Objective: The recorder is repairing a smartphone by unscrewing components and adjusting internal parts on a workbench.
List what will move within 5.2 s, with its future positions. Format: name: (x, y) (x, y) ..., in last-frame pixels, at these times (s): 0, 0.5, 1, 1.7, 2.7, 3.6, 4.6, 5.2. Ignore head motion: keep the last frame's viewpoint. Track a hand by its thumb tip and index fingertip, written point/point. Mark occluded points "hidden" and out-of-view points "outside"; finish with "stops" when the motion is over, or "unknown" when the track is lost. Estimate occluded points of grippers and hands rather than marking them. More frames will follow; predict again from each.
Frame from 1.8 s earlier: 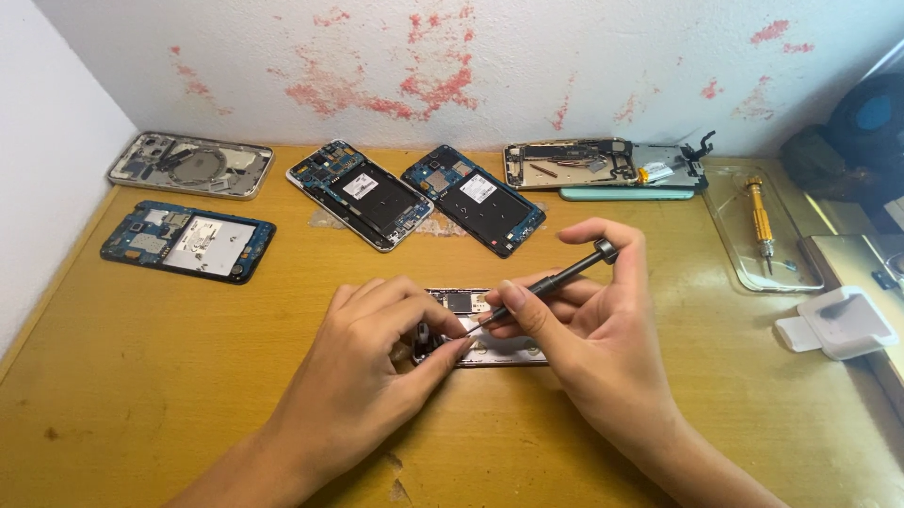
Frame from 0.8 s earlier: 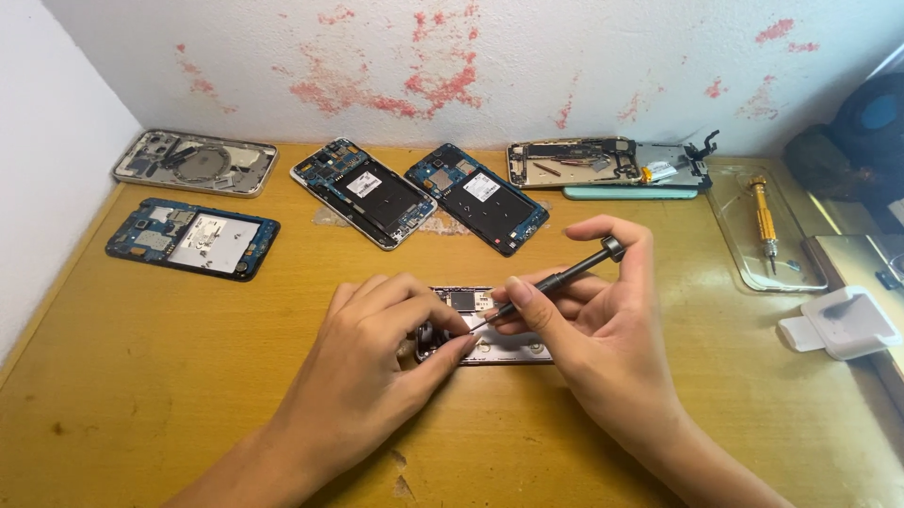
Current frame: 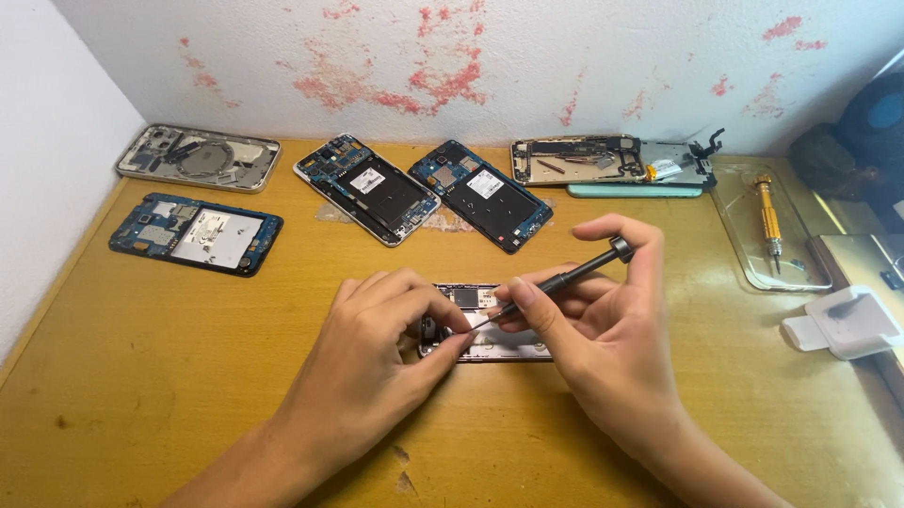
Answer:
black precision screwdriver: (558, 281) (556, 295) (555, 298) (556, 296) (628, 235) (577, 247) (607, 249) (666, 216)
opened smartphone with empty silver battery bay: (500, 323) (501, 323) (500, 323) (501, 323) (484, 306) (483, 309) (482, 308) (489, 315)
left hand: (463, 347)/(455, 332) (464, 348)/(456, 334) (463, 347)/(457, 334) (466, 351)/(459, 324) (444, 329)/(439, 280) stops
right hand: (526, 292)/(579, 236) (513, 315)/(576, 255) (513, 317)/(574, 260) (514, 315)/(575, 256) (580, 239)/(644, 175) (545, 257)/(562, 181) (566, 259)/(616, 187) (634, 210)/(716, 140)

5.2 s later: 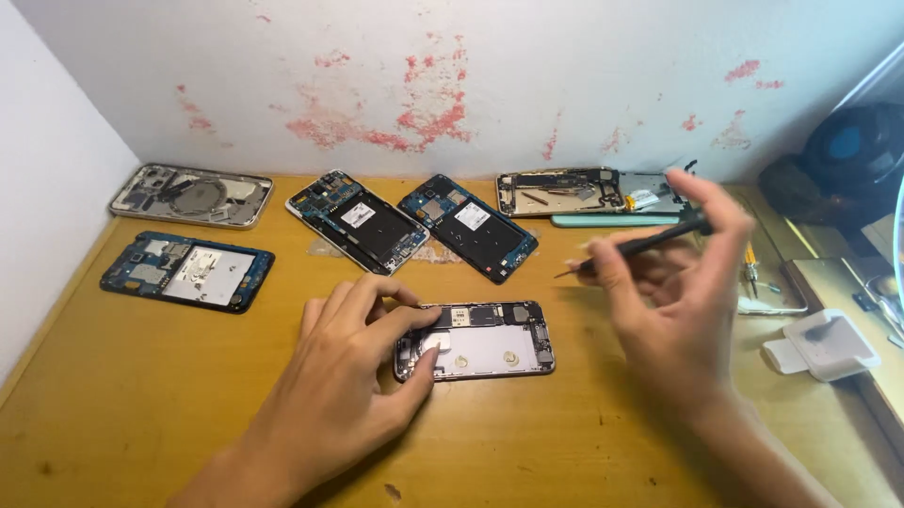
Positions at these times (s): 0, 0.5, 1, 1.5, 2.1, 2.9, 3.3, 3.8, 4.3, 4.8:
black precision screwdriver: (637, 246) (697, 219) (693, 224) (607, 257) (537, 300) (535, 301) (590, 265) (589, 257) (612, 249) (611, 254)
opened smartphone with empty silver battery bay: (475, 341) (483, 336) (484, 338) (486, 335) (479, 332) (477, 334) (477, 335) (478, 334) (483, 335) (496, 339)
left hand: (432, 356)/(429, 312) (433, 359)/(441, 308) (432, 362)/(441, 310) (453, 367)/(457, 320) (459, 370)/(452, 353) (461, 369)/(452, 338) (467, 377)/(441, 302) (468, 374)/(441, 302) (497, 340)/(482, 319) (531, 316)/(514, 311)
right hand: (608, 240)/(677, 176) (668, 211)/(732, 171) (665, 216)/(727, 176) (587, 251)/(629, 204) (520, 302)/(551, 247) (513, 310)/(554, 245) (544, 275)/(620, 195) (549, 265)/(608, 198) (589, 235)/(639, 188) (589, 238)/(639, 192)

